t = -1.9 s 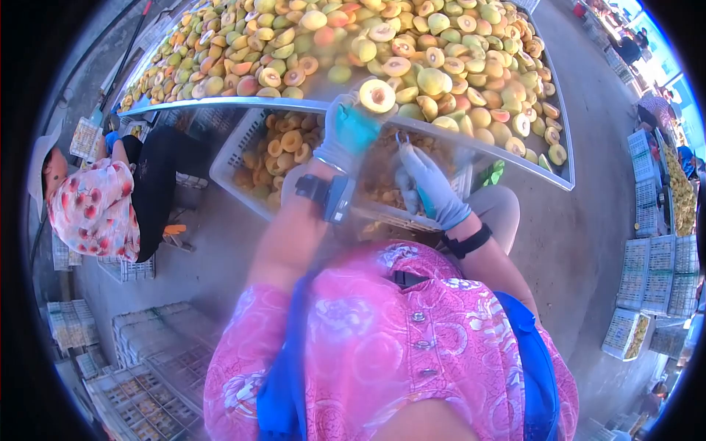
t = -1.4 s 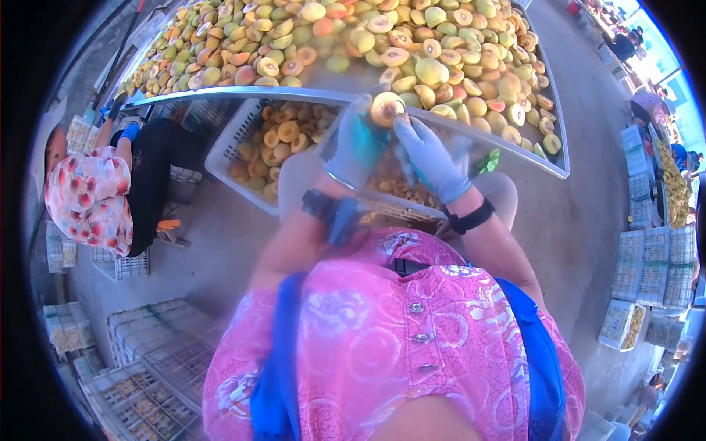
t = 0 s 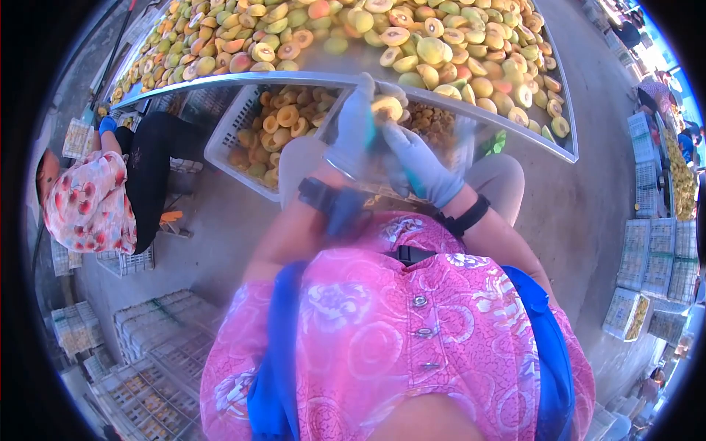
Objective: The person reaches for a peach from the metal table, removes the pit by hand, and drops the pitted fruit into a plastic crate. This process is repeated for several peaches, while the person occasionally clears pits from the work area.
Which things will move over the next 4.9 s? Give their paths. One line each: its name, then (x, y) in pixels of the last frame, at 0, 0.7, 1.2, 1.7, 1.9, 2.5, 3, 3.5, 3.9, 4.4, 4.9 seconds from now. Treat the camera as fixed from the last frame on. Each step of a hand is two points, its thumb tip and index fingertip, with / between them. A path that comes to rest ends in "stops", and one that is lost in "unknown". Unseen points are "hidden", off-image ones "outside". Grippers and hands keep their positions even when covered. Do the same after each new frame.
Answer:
small metal pitting knife: (385, 121) hidden hidden hidden hidden hidden hidden hidden (394, 120) (410, 104) hidden
yellow peach half: (386, 109) (372, 117) (371, 121) (375, 112) (375, 112) (377, 119) (380, 127) (377, 129) (312, 113) hidden hidden
left hand: (365, 76)/(396, 94) (350, 78)/(383, 93) (350, 85)/(381, 98) (365, 98)/(376, 88) (367, 92)/(378, 87) (363, 76)/(388, 100) (364, 88)/(390, 109) (351, 93)/(378, 109) (286, 92)/(310, 90) (394, 105)/(397, 101) (397, 36)/(373, 31)
right hand: (390, 124)/(377, 142) (387, 132)/(374, 152) (373, 135)/(364, 153) (377, 128)/(378, 153) (377, 127)/(377, 152) (373, 133)/(371, 157) (380, 142)/(380, 162) (384, 144)/(377, 166) (397, 129)/(389, 145) (413, 126)/(424, 115) (437, 113)/(450, 100)

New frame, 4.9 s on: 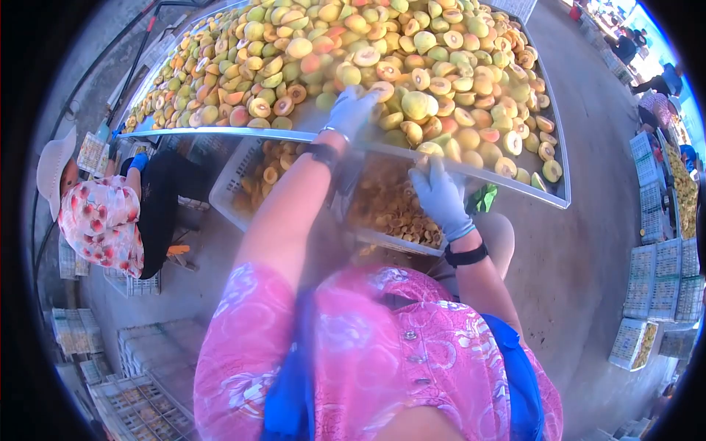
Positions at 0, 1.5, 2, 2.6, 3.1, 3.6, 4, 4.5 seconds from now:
small metal pitting knife: hidden (388, 171) (383, 183) (375, 200) (391, 181) (384, 181) (385, 172) (380, 182)
orange-yellow peach half: (381, 92) (380, 165) (387, 184) (352, 173) hidden hidden hidden hidden
pale yellow peach half: hidden (356, 124) (356, 124) (356, 124) (356, 124) (365, 122) (376, 160) (380, 172)
left hand: (379, 94)/(359, 87) (366, 144)/(390, 141) (379, 144)/(400, 174) (330, 142)/(361, 154) (351, 125)/(339, 106) (371, 126)/(364, 112) (361, 142)/(383, 142) (363, 147)/(389, 155)
right hand: (414, 176)/(428, 161) (387, 183)/(389, 169) (382, 203)/(375, 211) (388, 206)/(380, 229) (401, 187)/(386, 200) (388, 191)/(379, 200) (385, 180)/(378, 185) (380, 190)/(374, 191)

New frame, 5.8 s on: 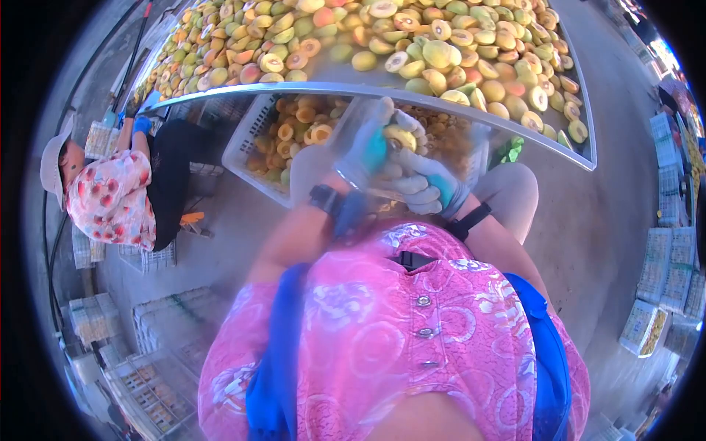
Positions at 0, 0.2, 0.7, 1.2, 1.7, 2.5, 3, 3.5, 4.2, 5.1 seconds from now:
small metal pitting knife: (395, 141) (393, 144) (407, 131) (408, 112) (405, 118) hidden hidden (409, 122) (412, 126) (400, 120)
pale yellow peach half: (399, 138) (371, 122) hidden hidden hidden hidden hidden hidden hidden hidden
pale yellow peach half: (397, 62) (397, 62) (397, 62) (391, 67) (392, 108) (396, 126) (393, 135) hidden hidden hidden
yellow-green peach half: (411, 69) (411, 69) (411, 69) (411, 69) (411, 69) (411, 69) (411, 69) (411, 69) (400, 52) (391, 116)
left hand: (384, 100)/(412, 125) (347, 94)/(379, 101) (376, 59)/(361, 48) (377, 61)/(383, 55) (388, 99)/(401, 93) (379, 88)/(409, 109) (378, 98)/(397, 123) (339, 61)/(341, 62) (403, 56)/(390, 50) (376, 95)/(400, 96)
right hand: (406, 150)/(399, 172) (410, 147)/(401, 170) (413, 133)/(404, 145) (415, 120)/(404, 135) (412, 125)/(401, 141) (401, 144)/(390, 157) (403, 149)/(396, 170) (420, 130)/(408, 144) (421, 133)/(407, 148) (403, 129)/(394, 134)

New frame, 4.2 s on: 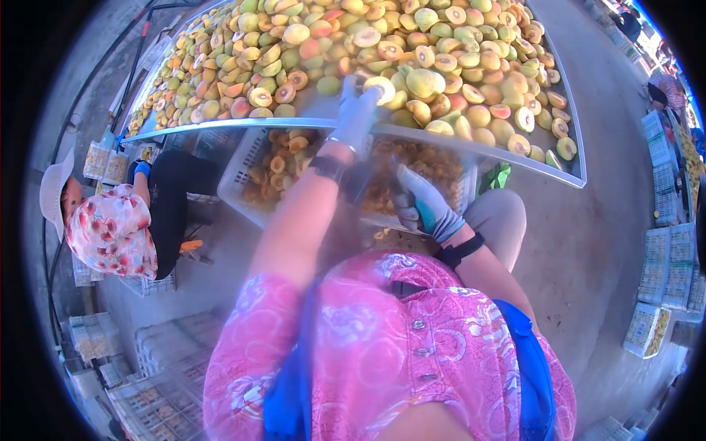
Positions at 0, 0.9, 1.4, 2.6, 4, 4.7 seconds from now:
small metal pitting knife: (395, 163) (381, 160) (378, 169) hidden (406, 158) (395, 171)
yellow-green peach half: (378, 90) (367, 166) (366, 174) (366, 182) hidden hidden
yellow peach half: (396, 99) (396, 99) (396, 99) (396, 99) (394, 135) (391, 159)
left hand: (385, 89)/(373, 83) (358, 135)/(382, 134) (359, 132)/(387, 144) (353, 138)/(376, 158) (397, 123)/(411, 121) (377, 146)/(397, 141)
right hand: (404, 170)/(391, 185) (384, 170)/(376, 174) (380, 179)/(373, 191) (388, 188)/(384, 211) (421, 164)/(406, 183) (398, 180)/(389, 182)

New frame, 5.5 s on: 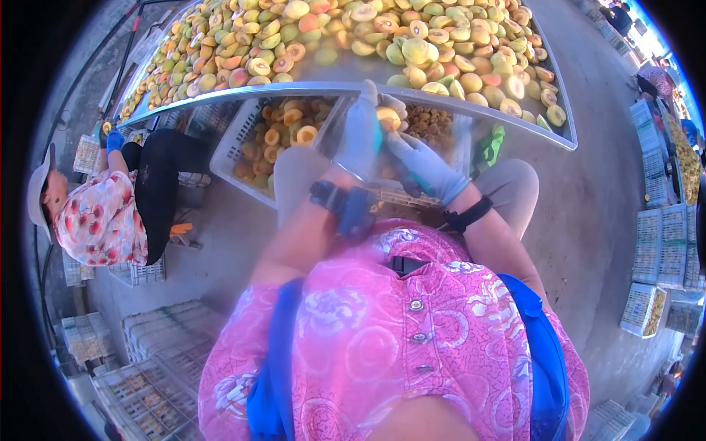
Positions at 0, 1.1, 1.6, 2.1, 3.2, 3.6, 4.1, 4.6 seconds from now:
small metal pitting knife: hidden (419, 111) (428, 109) (424, 112) (413, 125) (414, 129) hidden hidden
green-skinned peach half: (398, 82) hidden hidden (389, 81) (411, 116) (413, 118) (420, 124) (423, 130)
left hand: (368, 83)/(394, 105) (386, 79)/(372, 65) (392, 86)/(375, 64) (373, 74)/(383, 74) (389, 93)/(413, 101) (397, 91)/(415, 103) (409, 103)/(414, 110) (408, 93)/(422, 119)
right hand: (392, 136)/(384, 151) (430, 121)/(422, 134) (437, 120)/(426, 134) (433, 122)/(420, 137) (417, 134)/(411, 135) (419, 137)/(409, 145) (428, 141)/(412, 151) (425, 145)/(416, 162)

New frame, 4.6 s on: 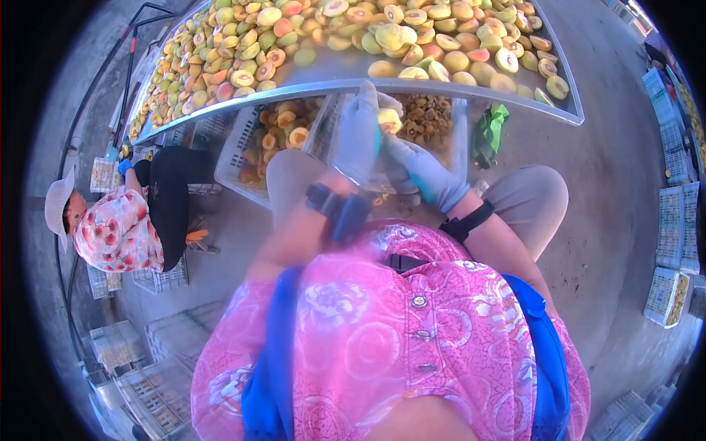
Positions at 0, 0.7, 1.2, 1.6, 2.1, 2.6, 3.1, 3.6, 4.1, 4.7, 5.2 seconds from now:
small metal pitting knife: hidden hidden (402, 113) (398, 108) (395, 95) (388, 105) hidden hidden hidden hidden hidden
orange-skinned peach half: (382, 71) (382, 71) (382, 71) (385, 68) (379, 80) (382, 101) (380, 106) (366, 104) (355, 125) (355, 112) hidden
left hand: (368, 85)/(391, 109) (357, 89)/(383, 113) (299, 71)/(298, 72) (394, 72)/(375, 53) (361, 73)/(377, 66) (364, 86)/(386, 84) (365, 93)/(382, 97) (333, 89)/(360, 92) (334, 90)/(356, 130) (329, 83)/(355, 95) (310, 69)/(299, 58)
right hand: (392, 137)/(387, 156) (387, 145)/(380, 164) (408, 115)/(403, 130) (406, 112)/(402, 134) (403, 102)/(386, 114) (392, 110)/(384, 125) (381, 120)/(374, 124) (361, 147)/(362, 136) (356, 144)/(352, 177) (368, 132)/(363, 156) (392, 130)/(387, 143)

